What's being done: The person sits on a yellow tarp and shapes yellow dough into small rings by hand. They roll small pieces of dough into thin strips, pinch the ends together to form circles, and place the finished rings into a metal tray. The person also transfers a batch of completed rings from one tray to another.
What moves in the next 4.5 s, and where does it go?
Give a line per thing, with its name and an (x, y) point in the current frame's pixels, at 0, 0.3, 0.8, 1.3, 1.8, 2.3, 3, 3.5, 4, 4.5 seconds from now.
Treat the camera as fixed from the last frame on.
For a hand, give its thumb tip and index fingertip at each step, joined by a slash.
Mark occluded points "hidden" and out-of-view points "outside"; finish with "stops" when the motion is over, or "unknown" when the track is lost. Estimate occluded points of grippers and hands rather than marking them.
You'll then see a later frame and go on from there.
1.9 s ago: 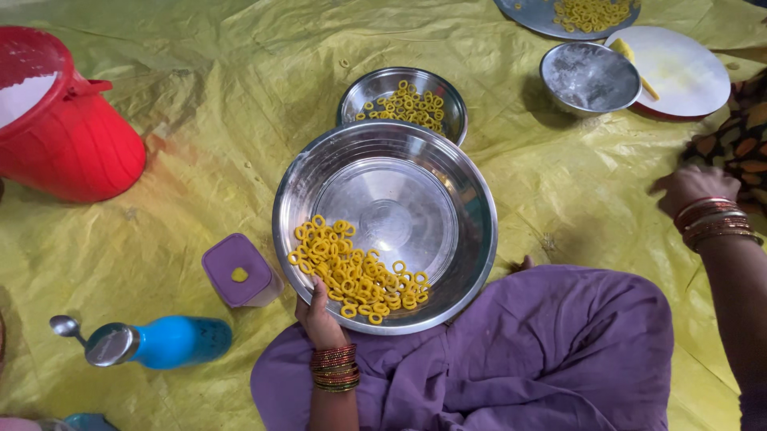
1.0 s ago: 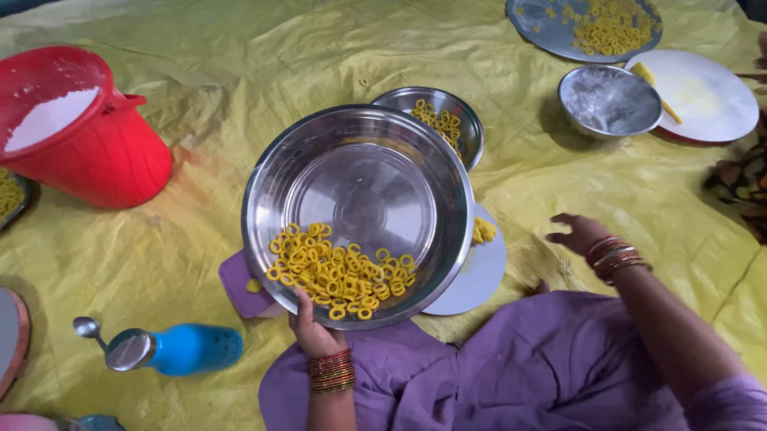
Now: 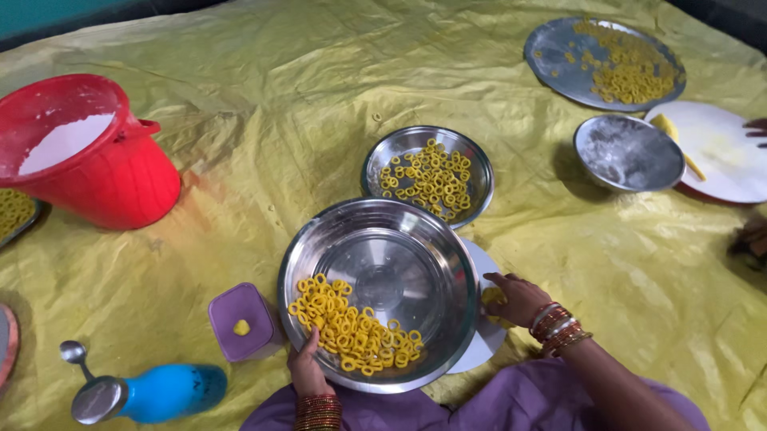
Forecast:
large steel basin of dough rings: (379, 295) (382, 294) (386, 294) (396, 294) (397, 307) (388, 312) (363, 337) stops
smaller steel dish of dough rings: (428, 175) (428, 175) (428, 175) (428, 175) (428, 166) (404, 165) (265, 269) (273, 269) (218, 267) (202, 266)
left hand: (313, 329)/(310, 319) (318, 330)/(317, 319) (320, 328)/(314, 322) (320, 328)/(301, 321) (317, 338)/(300, 323) (311, 299)/(290, 284) (293, 319)/(301, 314) (317, 326)/(318, 317) (281, 319)/(287, 310) (266, 323)/(271, 314)
right hand: (488, 310)/(487, 275) (494, 277)/(486, 269) (490, 278)/(485, 273) (481, 214)/(485, 214) (489, 184)/(502, 182) (518, 205)/(520, 206) (366, 274)/(382, 243) (346, 285)/(353, 270) (416, 273)/(407, 269) (381, 244)/(379, 240)

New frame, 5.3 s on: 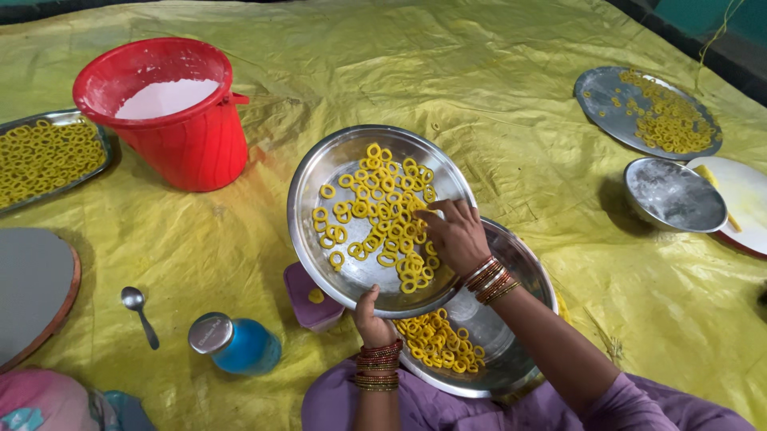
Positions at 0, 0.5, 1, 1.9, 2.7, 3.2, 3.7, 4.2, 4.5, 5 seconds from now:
smaller steel dish of dough rings: (382, 220) (361, 220) (352, 218) (380, 219) (357, 221) (374, 220) (358, 225) (410, 226) (407, 229) (359, 225)
small yellow dough ring: (418, 214) (472, 224) (450, 263) (450, 263) (450, 263) hidden hidden hidden hidden hidden
small yellow dough ring: hidden hidden hidden (486, 229) (456, 272) stops
small yellow dough ring: hidden hidden hidden hidden hidden hidden hidden hidden (449, 239) (467, 280)
left hand: (371, 291)/(376, 280) (362, 287)/(367, 277) (356, 285)/(360, 276) (371, 284)/(362, 274) (356, 283)/(359, 273) (362, 284)/(360, 270) (353, 287)/(356, 278) (379, 289)/(387, 282) (378, 286)/(385, 280) (353, 282)/(359, 276)
right hand: (430, 232)/(419, 215) (478, 227)/(472, 222) (472, 222)/(470, 213) (492, 232)/(490, 228) (478, 256)/(476, 252) (466, 273)/(471, 263) (476, 250)/(479, 239) (445, 232)/(439, 217) (440, 240)/(442, 231) (473, 276)/(471, 275)

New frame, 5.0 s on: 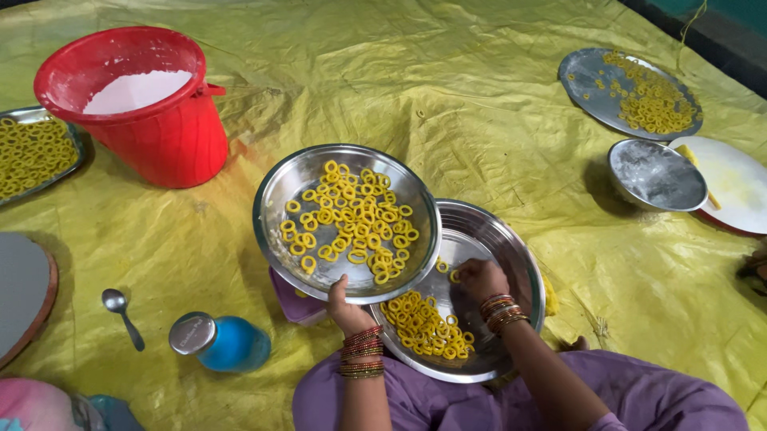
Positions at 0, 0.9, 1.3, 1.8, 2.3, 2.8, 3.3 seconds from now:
smaller steel dish of dough rings: (346, 224) (359, 225) (355, 226) (390, 227) (358, 222) (365, 223) (402, 226)
small yellow dough ring: hidden hidden hidden (420, 258) (458, 273) (457, 286) hidden
left hand: (342, 281)/(348, 275) (346, 284)/(351, 277) (345, 283)/(350, 276) (367, 283)/(363, 270) (352, 280)/(345, 272) (355, 277)/(353, 273) (377, 280)/(380, 271)
right hand: (462, 272)/(460, 270) (457, 266)/(453, 263) (477, 248)/(471, 239) (420, 261)/(421, 253) (461, 279)/(464, 276) (476, 269)/(475, 258) (422, 279)/(418, 271)

